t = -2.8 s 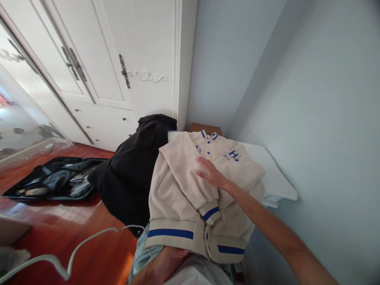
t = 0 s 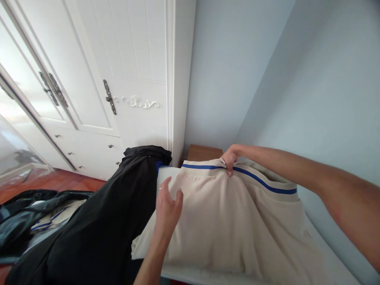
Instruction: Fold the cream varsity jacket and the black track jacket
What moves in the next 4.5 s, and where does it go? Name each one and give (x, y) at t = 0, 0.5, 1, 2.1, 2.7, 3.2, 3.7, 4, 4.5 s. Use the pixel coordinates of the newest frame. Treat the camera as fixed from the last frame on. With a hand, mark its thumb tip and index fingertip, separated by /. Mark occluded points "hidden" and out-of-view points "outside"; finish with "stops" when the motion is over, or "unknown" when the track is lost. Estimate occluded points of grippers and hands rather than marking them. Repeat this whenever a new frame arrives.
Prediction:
cream varsity jacket: (223, 218) (215, 218) (214, 221) (215, 231) (213, 227) (212, 223) (210, 220) (207, 222) (209, 221)
left hand: (177, 190)/(171, 179) (171, 202)/(163, 192) (170, 209)/(161, 200) (136, 231)/(135, 230) (176, 176)/(174, 178) (174, 171)/(173, 173) (173, 168)/(171, 176) (165, 189)/(157, 194) (146, 244)/(135, 244)
right hand: (230, 177)/(220, 176) (226, 177)/(216, 177) (221, 180)/(212, 180) (260, 193)/(266, 200) (251, 182)/(253, 186) (249, 181)/(251, 186) (253, 183)/(253, 186) (285, 221)/(283, 219) (302, 260)/(305, 255)

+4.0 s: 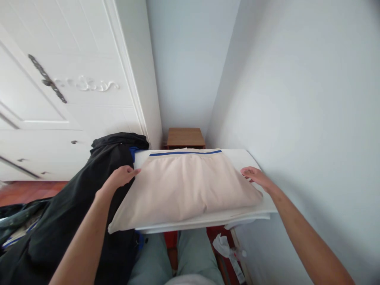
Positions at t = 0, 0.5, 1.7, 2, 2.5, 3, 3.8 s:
left hand: (141, 170)/(135, 175) (129, 214)/(119, 217) (125, 203)/(122, 210) (120, 204)/(118, 210) (135, 206)/(132, 198) (183, 162)/(180, 157) (177, 164)/(168, 156)
right hand: (241, 172)/(241, 172) (250, 194)/(254, 191) (253, 190)/(253, 194) (253, 188)/(254, 194) (249, 180)/(253, 172) (189, 158)/(189, 155) (201, 160)/(201, 155)

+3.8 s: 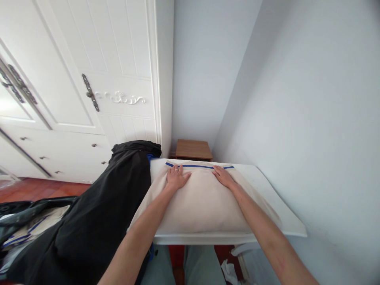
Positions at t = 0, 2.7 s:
left hand: (190, 174)/(181, 166) (181, 172)/(181, 169)
right hand: (212, 172)/(211, 167) (174, 250)/(172, 247)

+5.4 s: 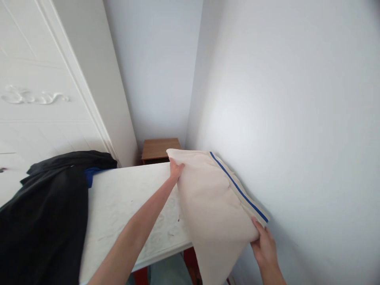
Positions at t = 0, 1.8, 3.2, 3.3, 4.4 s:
cream varsity jacket: (214, 210) (212, 197) (164, 203) stops
black track jacket: (47, 226) (47, 226) (47, 226) outside (35, 249)
left hand: (183, 164)/(174, 156) (213, 212)/(212, 192) unknown

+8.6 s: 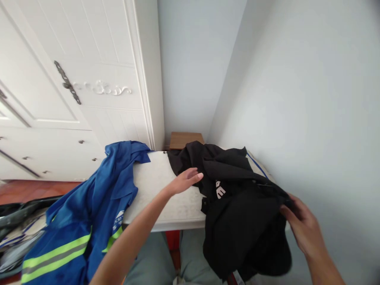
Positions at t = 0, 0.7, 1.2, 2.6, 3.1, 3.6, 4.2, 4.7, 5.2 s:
black track jacket: (240, 210) (203, 215) (205, 212) hidden (194, 184) (197, 200) (196, 205) (196, 223) (201, 227)
left hand: (201, 174)/(199, 167) (180, 215)/(172, 188) (171, 243)/(156, 213) unknown
right hand: (279, 203)/(278, 193) (222, 215)/(215, 198) (229, 160)/(226, 159) unknown

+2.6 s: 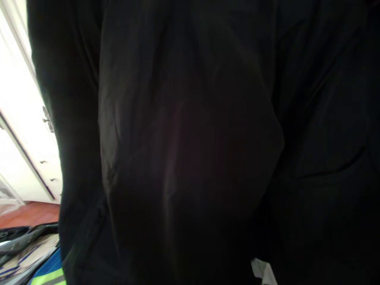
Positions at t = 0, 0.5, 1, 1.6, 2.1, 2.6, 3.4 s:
black track jacket: hidden (197, 212) (199, 229) (196, 233) (193, 248) (196, 248) (194, 241)

